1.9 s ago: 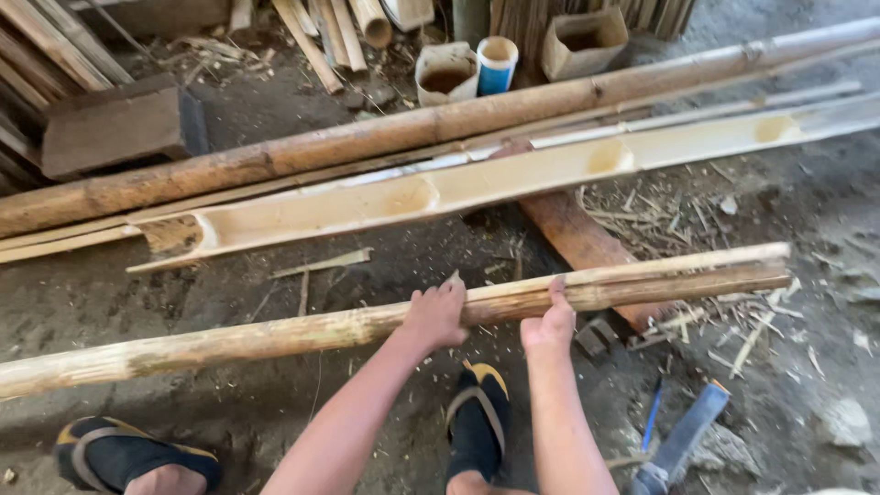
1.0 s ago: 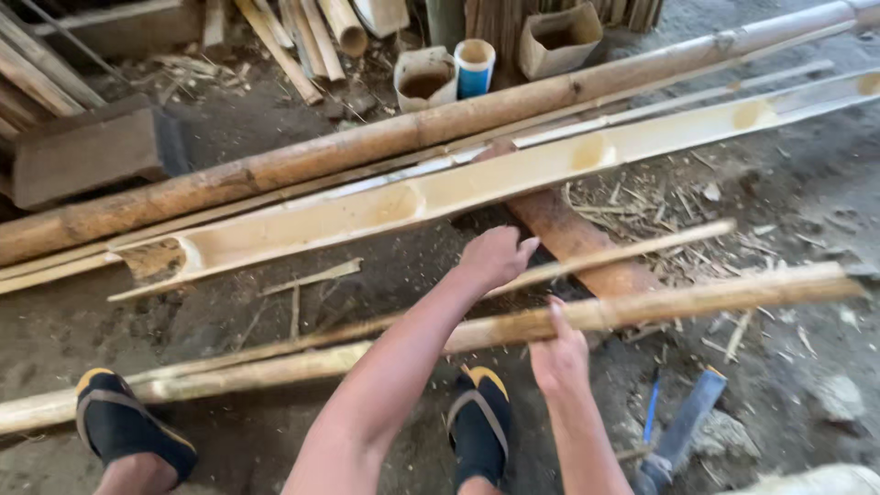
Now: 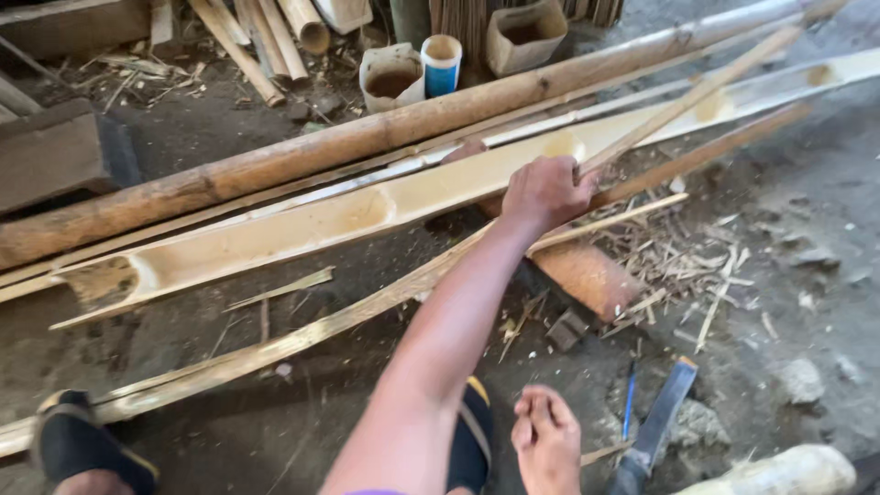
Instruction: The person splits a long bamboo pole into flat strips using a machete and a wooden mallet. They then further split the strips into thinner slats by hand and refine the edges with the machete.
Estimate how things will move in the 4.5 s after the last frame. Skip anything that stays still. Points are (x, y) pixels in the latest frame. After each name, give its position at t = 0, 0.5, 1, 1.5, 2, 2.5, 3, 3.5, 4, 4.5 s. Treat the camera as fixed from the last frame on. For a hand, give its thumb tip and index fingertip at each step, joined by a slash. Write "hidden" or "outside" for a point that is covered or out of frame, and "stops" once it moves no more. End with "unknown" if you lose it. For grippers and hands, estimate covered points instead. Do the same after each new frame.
bamboo length split into slats: (461, 258) (435, 321) (436, 314) (449, 310) (446, 316) (457, 303) (443, 314) (515, 308) (527, 299) (570, 298)
left hand: (614, 205)/(587, 225) (602, 218)/(581, 231) (578, 267)/(555, 227) (435, 315)/(415, 325) (537, 307)/(500, 309) (502, 218)/(473, 238) (310, 373)/(306, 310) (532, 335)/(521, 275) (514, 282)/(498, 280) (585, 264)/(557, 284)
right hand: (548, 362)/(536, 344) (567, 319)/(548, 314) (557, 296)/(539, 287) (686, 279)/(662, 274) (574, 306)/(550, 302) (591, 355)/(564, 361) (462, 332)/(461, 322) (554, 346)/(533, 342) (531, 290)/(528, 281) (531, 304)/(531, 299)

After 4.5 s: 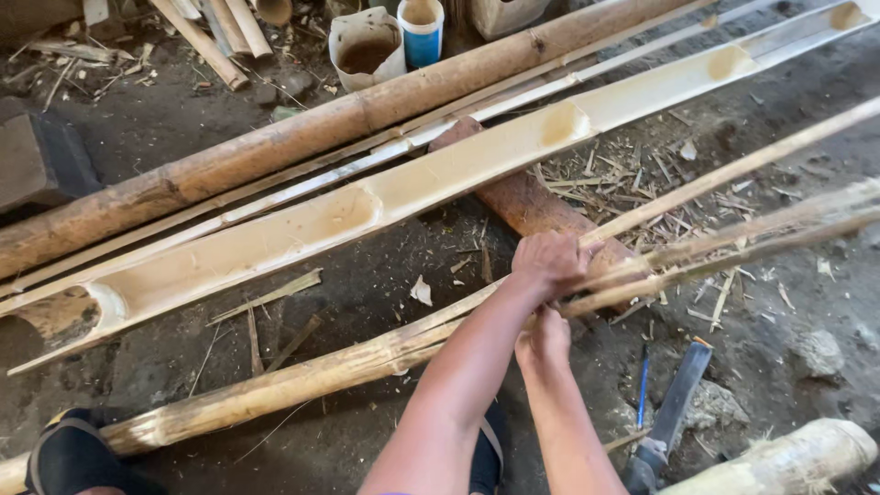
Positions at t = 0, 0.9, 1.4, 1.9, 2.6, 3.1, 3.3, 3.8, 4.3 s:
bamboo length split into slats: (577, 282) (581, 277) (551, 263) (519, 277) (515, 283) (515, 286) (498, 305) (507, 277) (503, 342)
left hand: (593, 246)/(563, 268) (621, 264)/(602, 270) (580, 240)/(559, 211) (267, 404)/(255, 339) (450, 324)/(445, 301) (488, 275)/(469, 287) (484, 262)/(466, 280) (483, 267)/(465, 277) (467, 238)/(454, 269)
right hand: (535, 289)/(535, 283) (548, 305)/(540, 295) (535, 305)/(527, 297) (462, 286)/(452, 271) (514, 286)/(505, 280) (525, 280)/(514, 277) (539, 297)/(523, 289) (529, 269)/(517, 270) (554, 312)/(543, 324)

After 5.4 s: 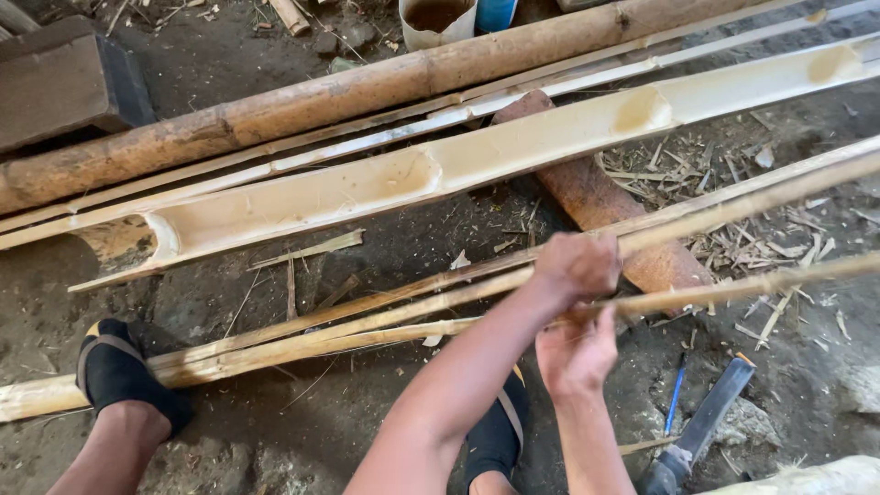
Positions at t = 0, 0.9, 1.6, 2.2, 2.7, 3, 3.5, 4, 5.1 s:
bamboo length split into slats: (564, 282) (533, 262) (528, 253) (585, 267) (637, 266) (668, 266) (653, 367) (611, 319) (557, 282)
left hand: (618, 247)/(595, 258) (421, 341)/(423, 329) (426, 299)/(426, 275) (478, 295)/(456, 299) (564, 280)/(527, 279) (548, 240)/(521, 251) (534, 185)/(502, 206) (525, 191)/(501, 221) (443, 221)/(418, 260)
right hand: (610, 317)/(576, 314) (502, 283)/(494, 265) (531, 276)/(513, 266) (557, 271)/(562, 256) (634, 267)/(611, 266) (665, 270)/(615, 282) (706, 341)/(643, 357) (653, 293)/(616, 326) (542, 268)/(536, 288)

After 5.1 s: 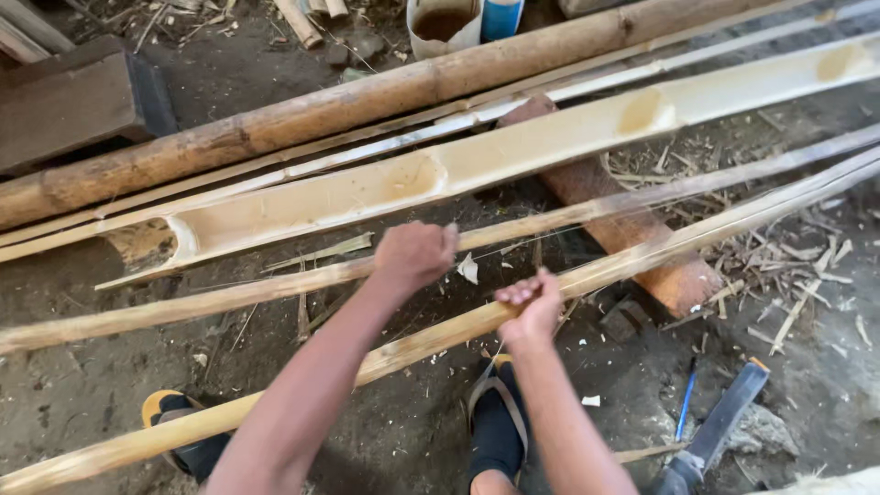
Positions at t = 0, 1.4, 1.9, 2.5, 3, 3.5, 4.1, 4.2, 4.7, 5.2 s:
bamboo length split into slats: (564, 282) (579, 268) (564, 240) (554, 246) (558, 247) (549, 244) (539, 220) (531, 238) (518, 263) (522, 246)
left hand: (450, 222)/(426, 261) (503, 242)/(471, 268) (537, 197)/(493, 226) (463, 278)/(420, 291) (472, 284)/(430, 293) (489, 275)/(444, 288) (466, 254)/(459, 229) (460, 262)/(451, 260) (430, 314)/(428, 281) (246, 334)/(248, 305)
right hand: (549, 268)/(544, 288) (643, 311)/(601, 326) (597, 291)/(560, 315) (555, 269)/(541, 294) (570, 266)/(559, 292) (581, 255)/(569, 270) (533, 232)/(514, 240) (569, 231)/(543, 238) (496, 271)/(469, 269) (563, 217)/(549, 219)

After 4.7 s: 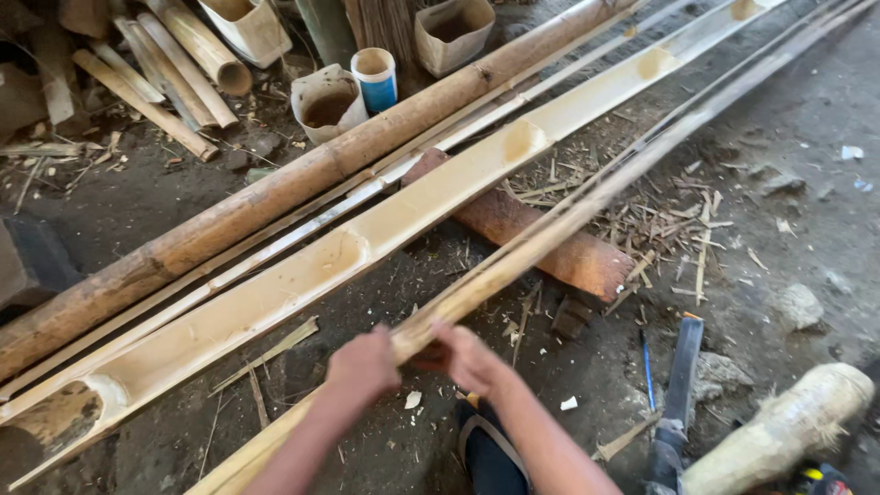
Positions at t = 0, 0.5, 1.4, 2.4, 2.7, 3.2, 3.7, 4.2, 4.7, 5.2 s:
bamboo length split into slats: (467, 296) (444, 290) (251, 241) (177, 314) stops
pale hollow bamboo half: (458, 182) (458, 182) (458, 182) (458, 182) (458, 182) (458, 182) (441, 178) (497, 227) (485, 244) (481, 235)
machete: (677, 396) (677, 396) (677, 396) (677, 396) (667, 395) (610, 318) (187, 374) (287, 403) (354, 404) (237, 429)
left hand: (392, 377)/(382, 345) (205, 467)/(200, 435) outside (579, 363)/(582, 338) (654, 422)/(656, 405) (535, 345)/(536, 336) (47, 422)/(93, 409) (242, 403)/(227, 385) (253, 399)/(259, 359) (251, 400)/(271, 354)
right hand: (439, 314)/(415, 320) (482, 247)/(472, 251) (280, 202)/(283, 204) (598, 339)/(588, 337) (638, 431)/(662, 422) (585, 367)/(611, 344) (287, 382)/(256, 344) (359, 416)/(357, 373) (435, 427)/(410, 394) (346, 490)/(327, 452)

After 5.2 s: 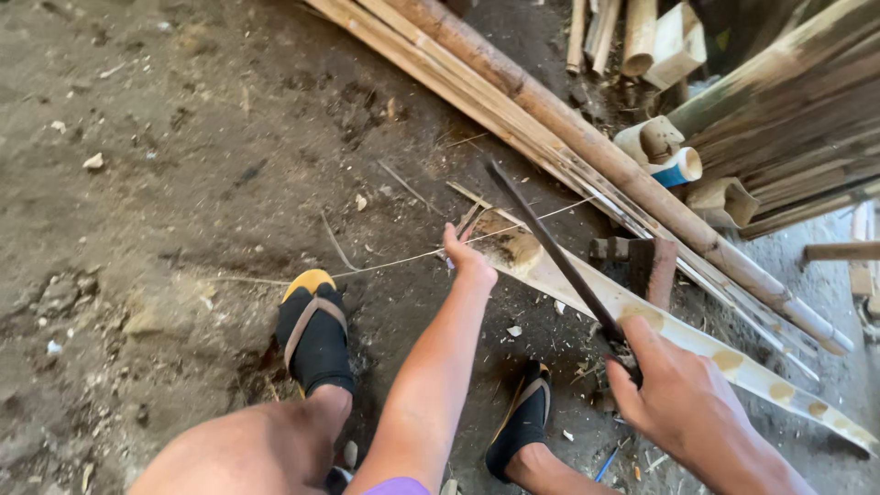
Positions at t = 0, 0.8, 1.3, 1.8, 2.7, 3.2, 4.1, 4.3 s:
pale hollow bamboo half: (660, 326) (662, 330) (662, 325) (680, 346) (666, 333) (679, 339) (642, 306) (643, 308)
machete: (567, 268) (566, 316) (567, 315) (592, 278) (607, 304) (613, 315) (586, 355) (634, 344)
left hand: (442, 218)/(475, 212) (446, 217)/(478, 216) (448, 222)/(481, 213) (464, 217)/(478, 219) (468, 212)/(487, 201) (469, 213)/(483, 210) (487, 208)/(480, 211) (487, 212)/(476, 210)
right hand: (614, 373)/(629, 348) (610, 378)/(618, 361) (598, 373)/(604, 357) (640, 354)/(649, 330) (657, 339)/(673, 273) (644, 367)/(645, 342) (633, 402)/(642, 390) (661, 389)/(668, 376)

